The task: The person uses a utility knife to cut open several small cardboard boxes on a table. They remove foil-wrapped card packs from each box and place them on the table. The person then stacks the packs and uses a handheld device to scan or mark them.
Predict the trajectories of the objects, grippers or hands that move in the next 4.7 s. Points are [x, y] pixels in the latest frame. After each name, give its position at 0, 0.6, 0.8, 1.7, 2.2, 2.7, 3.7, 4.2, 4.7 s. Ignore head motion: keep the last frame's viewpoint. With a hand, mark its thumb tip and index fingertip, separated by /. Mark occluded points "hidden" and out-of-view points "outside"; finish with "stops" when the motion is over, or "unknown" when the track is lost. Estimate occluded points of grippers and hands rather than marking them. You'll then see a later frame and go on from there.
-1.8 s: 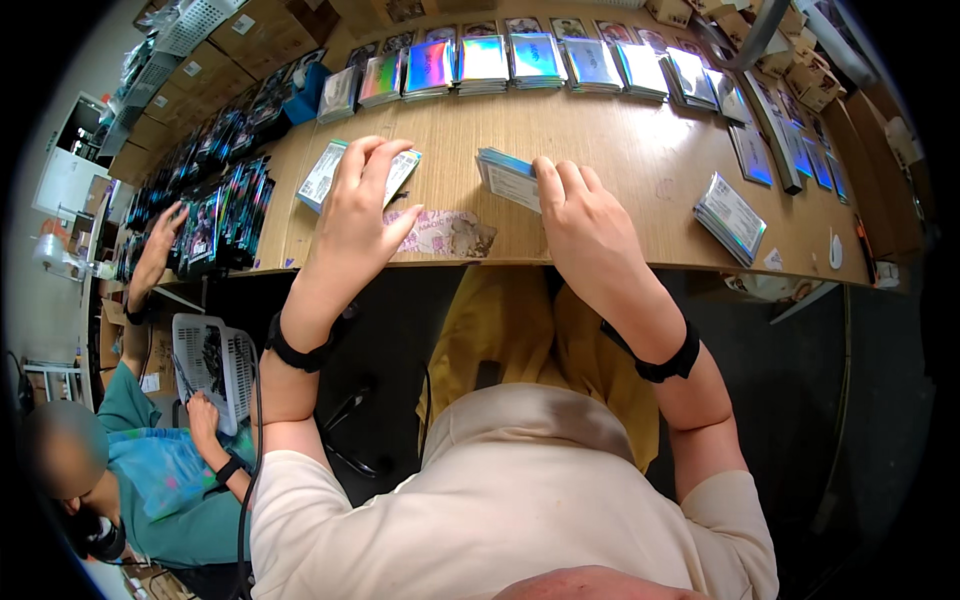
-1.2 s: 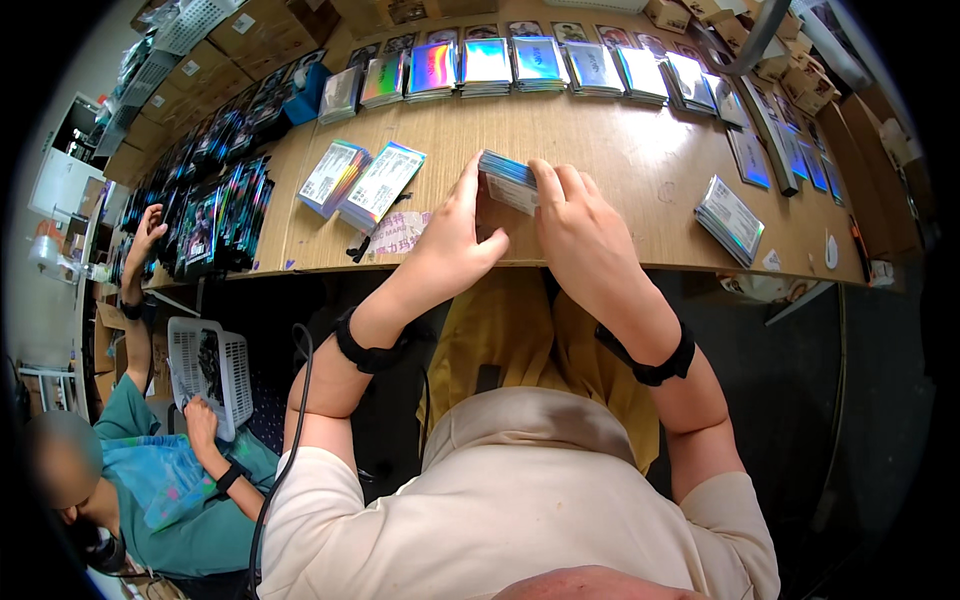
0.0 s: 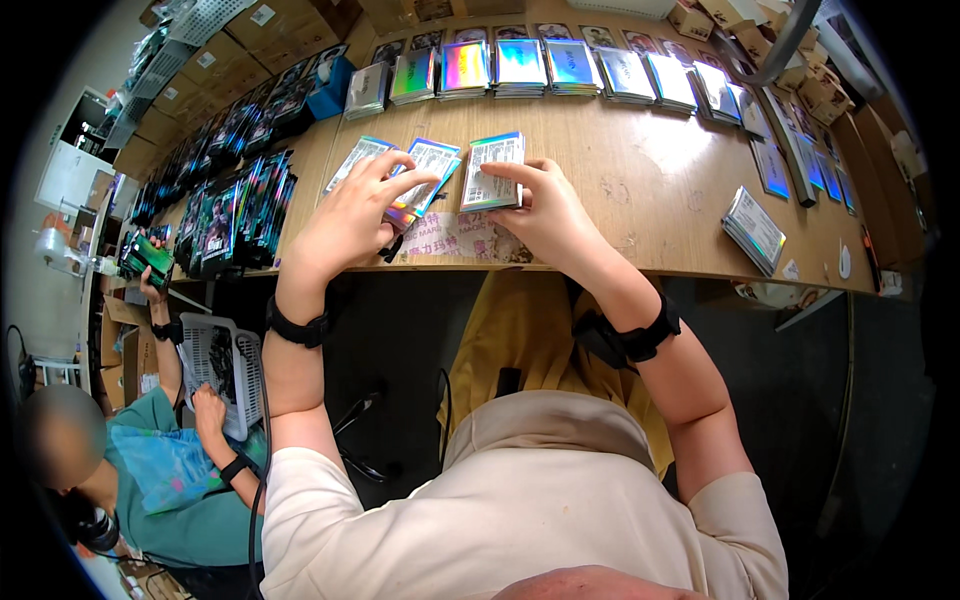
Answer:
stack of holographic foil card packs: [753, 231] [753, 231] [753, 231] [722, 221] [642, 220] [646, 226] [659, 215] stops
white oval letter-opener cutter: [845, 262] [845, 262] [845, 262] [845, 262] [845, 262] [845, 262] [845, 262] [845, 262] [835, 245]
left hand: [381, 219]/[429, 179] [389, 225]/[421, 182] [388, 234]/[414, 185] [682, 238]/[678, 165] [628, 234]/[611, 156] [638, 253]/[617, 171] [643, 242]/[639, 180] [654, 238]/[642, 179] [652, 234]/[646, 180]
right hand: [496, 208]/[488, 165] [502, 233]/[487, 179] [545, 228]/[546, 157] [729, 247]/[745, 222] [657, 241]/[677, 169] [653, 257]/[700, 178] [760, 212]/[789, 182] [848, 256]/[854, 253] [834, 263]/[841, 259]

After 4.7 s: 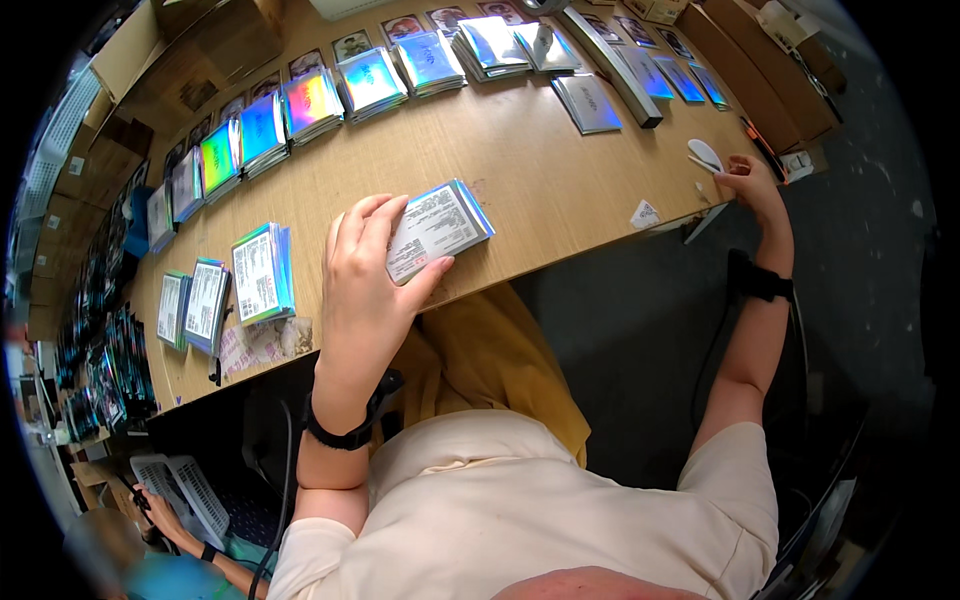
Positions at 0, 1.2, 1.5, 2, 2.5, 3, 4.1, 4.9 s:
stack of holographic foil card packs: [437, 229] [407, 236] stops
white oval letter-opener cutter: [705, 156] [366, 278] [335, 281] [324, 281] [338, 284] [361, 281] [418, 273] [447, 267]
single foil card pack: hidden [334, 276] [328, 278] [324, 279] [316, 283] [318, 305] [342, 288] [365, 293]
left hand: [433, 258]/[401, 202] [315, 270]/[323, 240] [314, 277]/[318, 244] [311, 275]/[312, 245] [325, 286]/[306, 247] [344, 316]/[321, 275] [349, 299]/[344, 259] [373, 306]/[369, 281]
right hand: [715, 171]/[724, 161] [454, 264]/[467, 213] [429, 269]/[445, 218] [424, 271]/[435, 220] [425, 274]/[437, 227] [444, 266]/[441, 222] [467, 264]/[462, 225] [474, 267]/[491, 260]

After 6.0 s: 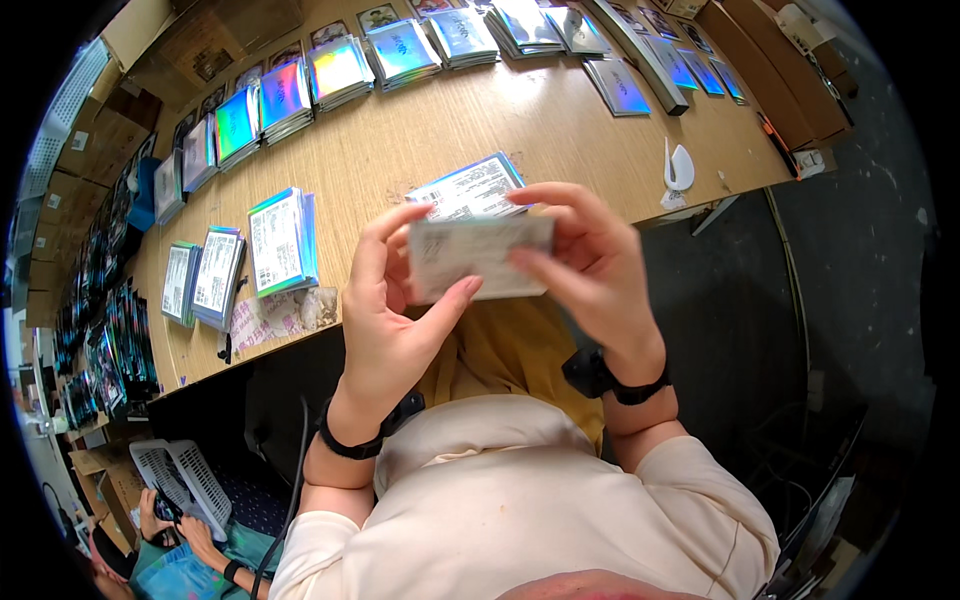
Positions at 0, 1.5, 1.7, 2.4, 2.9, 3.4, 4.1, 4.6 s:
white oval letter-opener cutter: [679, 168] [684, 169] [685, 173] [536, 213] [503, 221] [509, 231] [526, 234] [536, 232]
single foil card pack: [480, 256] [559, 143] stops
single foil card pack: hidden [484, 198] [418, 209] [371, 263] [377, 265] [386, 283] [470, 312] [518, 321]
left hand: [476, 283]/[431, 203] [469, 241]/[445, 171] [456, 258]/[408, 174] [369, 257]/[364, 212] [371, 264]/[359, 210] [389, 297]/[379, 226] [460, 316]/[465, 263] [505, 327]/[516, 281]
right hand: [514, 257]/[513, 200] [671, 159]/[698, 158] [671, 165]/[700, 165] [543, 228]/[555, 147] [508, 240]/[513, 161] [525, 239]/[513, 175] [536, 244]/[530, 191] [545, 240]/[538, 195]

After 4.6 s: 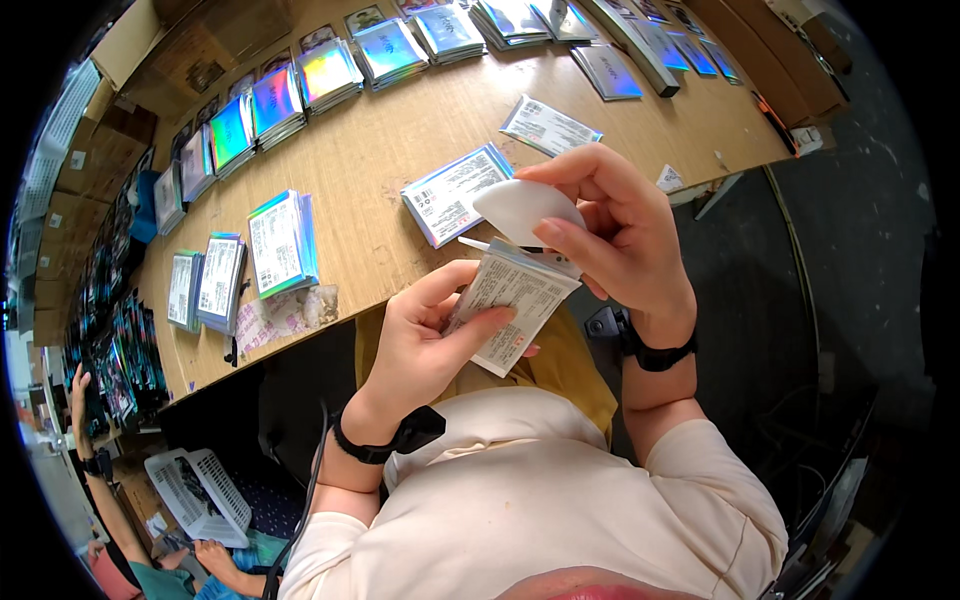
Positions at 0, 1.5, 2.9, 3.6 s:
white oval letter-opener cutter: [525, 217] [692, 151] stops
single foil card pack: [509, 306] [403, 259] [555, 133] [398, 170]
left hand: [503, 315]/[512, 269] [430, 273]/[394, 210] [436, 251]/[429, 210] [199, 321]/[181, 312]
right hand: [535, 225]/[525, 181] [468, 239]/[476, 229] [592, 153]/[608, 128] [307, 286]/[268, 255]

